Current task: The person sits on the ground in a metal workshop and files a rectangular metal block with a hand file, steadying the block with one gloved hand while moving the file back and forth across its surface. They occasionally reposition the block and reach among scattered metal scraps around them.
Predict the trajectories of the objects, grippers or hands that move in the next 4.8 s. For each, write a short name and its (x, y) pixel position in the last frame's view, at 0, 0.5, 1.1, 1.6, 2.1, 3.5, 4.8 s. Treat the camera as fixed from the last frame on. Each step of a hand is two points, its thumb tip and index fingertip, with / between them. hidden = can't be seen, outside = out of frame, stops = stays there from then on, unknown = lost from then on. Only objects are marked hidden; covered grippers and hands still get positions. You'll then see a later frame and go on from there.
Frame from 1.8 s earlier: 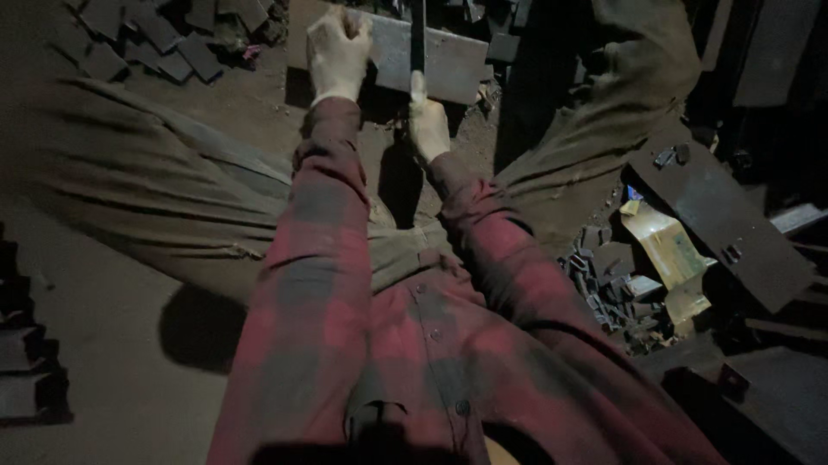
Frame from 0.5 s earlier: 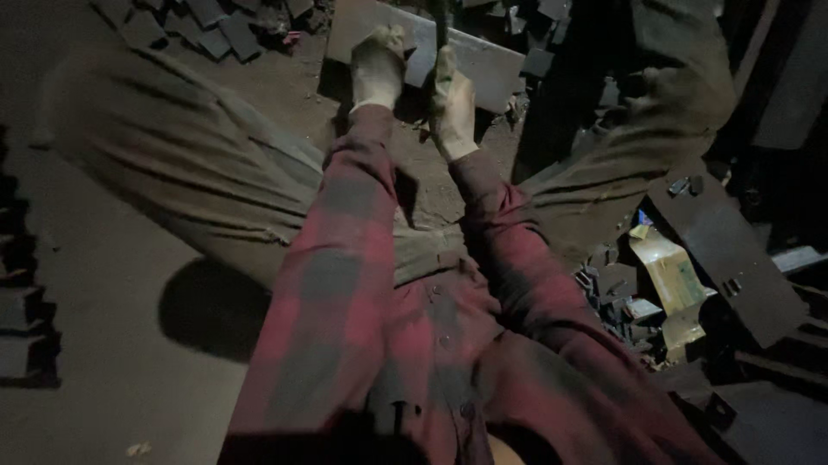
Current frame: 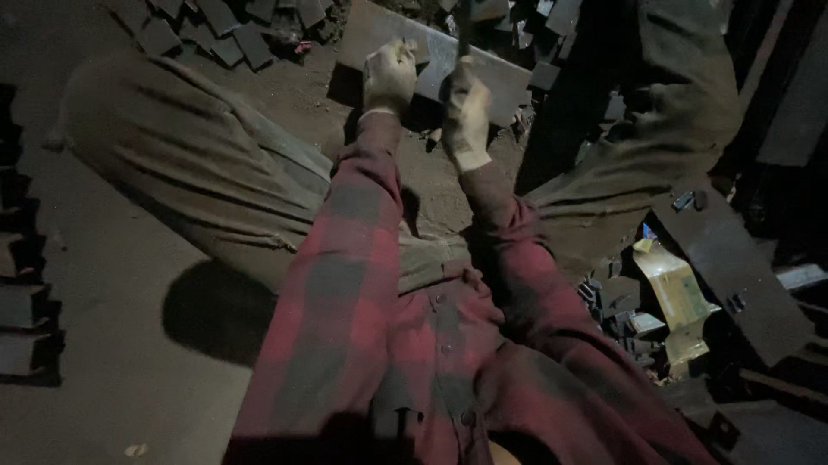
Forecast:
long flat metal file: (464, 28) (479, 34) (438, 49) (457, 41) (493, 31) (465, 79) (452, 70)
left hand: (410, 38)/(407, 42) (409, 42)/(412, 39) (405, 38)/(403, 40) (410, 38)/(407, 41) (410, 39)/(409, 42) outside (389, 25)/(393, 2)
right hand: (458, 65)/(448, 98) (458, 70)/(450, 81) (435, 85)/(433, 74) (457, 72)/(446, 117) (461, 81)/(463, 74) (440, 132)/(432, 150) (423, 114)/(422, 132)

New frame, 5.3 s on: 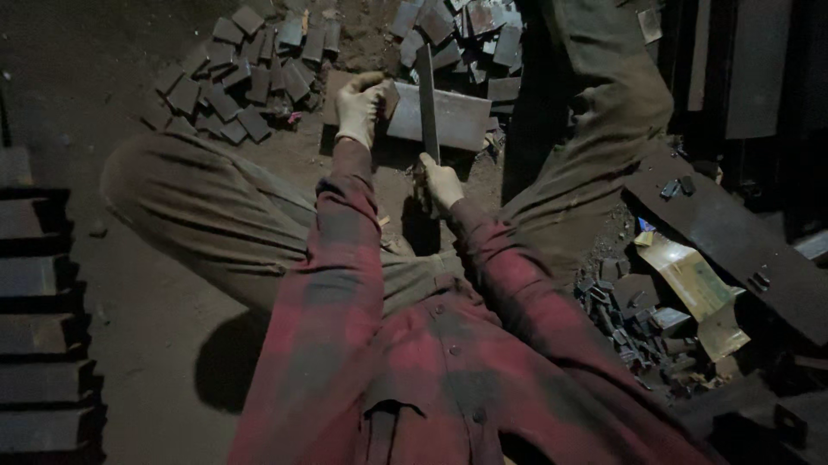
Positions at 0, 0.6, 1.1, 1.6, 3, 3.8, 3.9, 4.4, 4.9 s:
long flat metal file: (430, 116) (423, 117) (399, 132) (441, 113) (421, 109) (417, 110) (420, 108) (422, 100) (452, 80)
small rectangular metal plate: (386, 99) (391, 96) (330, 54) (340, 77) (390, 108) (397, 112) (397, 110) (380, 103) (377, 100)
left hand: (383, 79)/(384, 67) (410, 92)/(396, 71) (298, 16)/(306, 6) (326, 65)/(334, 66) (395, 97)/(390, 105) (393, 95)/(389, 104) (391, 95)/(382, 101) (393, 99)/(378, 98) (388, 90)/(386, 103)
right hand: (419, 147)/(414, 176) (400, 158)/(404, 183) (400, 170)/(404, 168) (436, 154)/(432, 166) (426, 147)/(430, 156) (416, 145)/(426, 160) (417, 151)/(425, 171) (436, 133)/(420, 176) (441, 125)/(429, 129)

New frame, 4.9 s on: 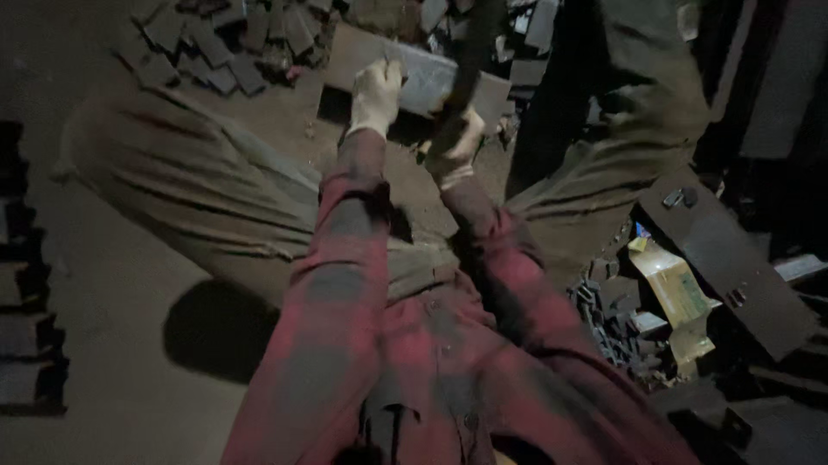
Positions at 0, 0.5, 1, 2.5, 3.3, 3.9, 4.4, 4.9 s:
long flat metal file: (474, 54) (501, 62) (495, 56) (499, 34) (435, 61) stops
small rectangular metal plate: (387, 63) (398, 72) (401, 74) (405, 6) hidden hidden hidden hidden
small rectangular metal plate: hidden hidden hidden hidden outside (397, 64) (409, 65) (395, 65)
left hand: (400, 54)/(395, 68) (406, 61)/(403, 75) (409, 64)/(406, 76) outside outside (414, 54)/(399, 54) (412, 52)/(399, 56) (415, 53)/(401, 65)
right hand: (455, 103)/(441, 105) (443, 101)/(446, 93) (441, 108)/(451, 94) (451, 109)/(450, 115) (435, 101)/(413, 141) (448, 95)/(413, 144) (442, 91)/(412, 139) (439, 97)/(414, 140)

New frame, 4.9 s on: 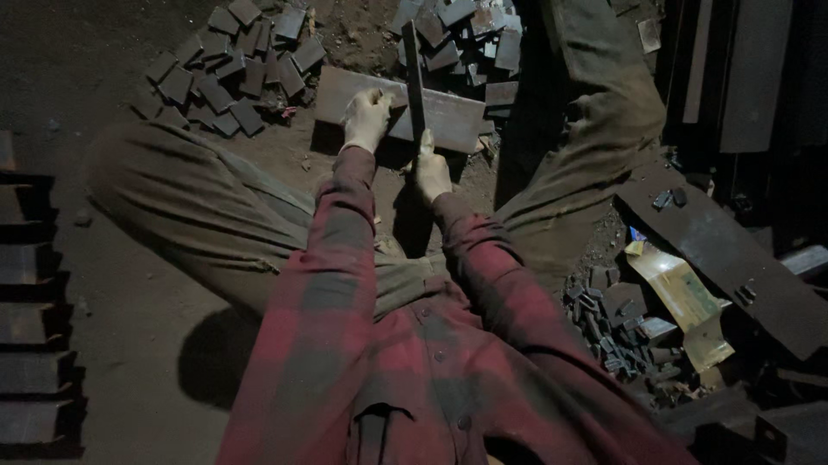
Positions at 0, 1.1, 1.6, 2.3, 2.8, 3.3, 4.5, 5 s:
long flat metal file: (415, 90) (413, 66) (417, 85) (398, 96) (393, 84) (415, 76) (426, 90) (412, 91)
small rectangular metal plate: hidden hidden hidden hidden hidden hidden (300, 33) (394, 84)
left hand: (397, 85)/(387, 98) (391, 91)/(382, 101) (394, 100)/(372, 80) (381, 82)/(373, 84) (383, 87)/(377, 92) (389, 85)/(383, 81) (324, 48)/(314, 35) (390, 62)/(388, 85)
right hand: (422, 122)/(404, 164) (413, 109)/(416, 143) (416, 124)/(419, 131) (406, 121)/(409, 134) (404, 124)/(406, 141) (407, 119)/(403, 128) (431, 114)/(410, 157) (416, 116)/(395, 136)

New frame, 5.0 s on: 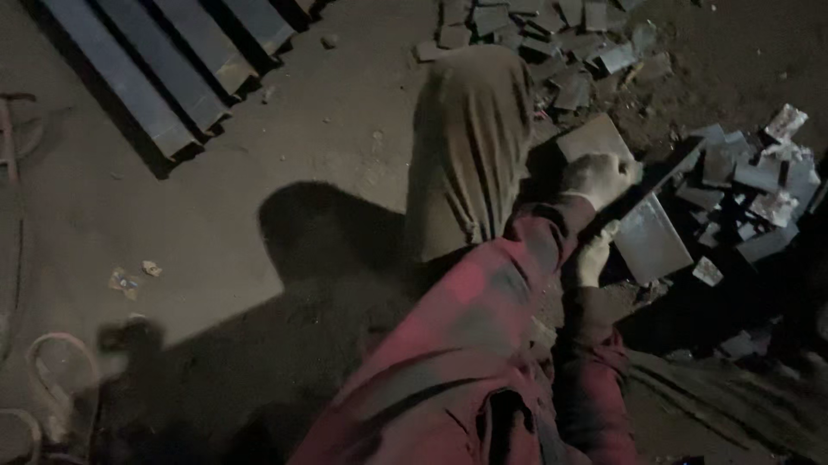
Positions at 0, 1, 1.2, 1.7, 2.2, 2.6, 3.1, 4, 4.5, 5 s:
long flat metal file: (640, 191) (632, 180) (692, 191) (706, 202) (646, 199) (646, 193) (634, 176) (654, 199) (651, 190) (627, 187)
small rectangular metal plate: (630, 171) (612, 171) (617, 179) (613, 179) (608, 184) (603, 175) (609, 173) (600, 166) (603, 167) (600, 174)
left hand: (648, 155)/(622, 166) (632, 165)/(621, 168) (630, 169)/(617, 173) (629, 179)/(614, 179) (626, 175)/(609, 176) (620, 172)/(605, 174) (620, 170)/(605, 171) (607, 179)/(604, 163) (628, 165)/(597, 166) (610, 169)/(597, 168)
right hand: (622, 211)/(584, 204) (598, 214)/(591, 229) (627, 219)/(615, 226) (639, 211)/(611, 225) (633, 208)/(601, 224) (633, 208)/(607, 212) (628, 200)/(606, 210) (613, 205)/(605, 198) (614, 214)/(603, 225) (601, 210)/(603, 211)

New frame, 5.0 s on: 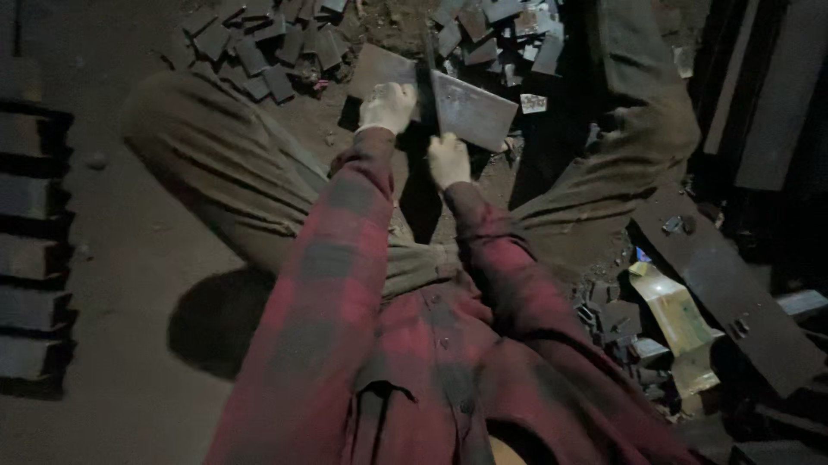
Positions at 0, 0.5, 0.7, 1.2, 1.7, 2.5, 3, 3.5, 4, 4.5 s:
long flat metal file: (431, 88) (430, 78) (466, 70) (511, 54) (453, 96) (462, 50) (480, 46) (449, 81) (456, 66) (448, 66)
small rectangular metal plate: (409, 93) (406, 92) (404, 96) (440, 56) hidden hidden hidden hidden hidden hidden
small rectangular metal plate: hidden hidden hidden hidden outside (418, 84) (417, 89) (401, 72) (410, 91) (415, 92)
left hand: (410, 83)/(405, 90) (412, 83)/(405, 94) (412, 86)/(409, 96) (442, 45)/(440, 44) outside (425, 72)/(419, 74) (425, 73)/(418, 83) (409, 84)/(392, 60) (419, 77)/(411, 82) (419, 75)/(411, 90)
right hand: (428, 120)/(432, 120) (423, 118)/(428, 126) (433, 109)/(434, 114) (471, 108)/(458, 127) (431, 140)/(432, 160) (461, 104)/(444, 125) (467, 98)/(451, 123) (438, 116)/(431, 146) (451, 112)/(453, 125) (441, 120)/(446, 118)

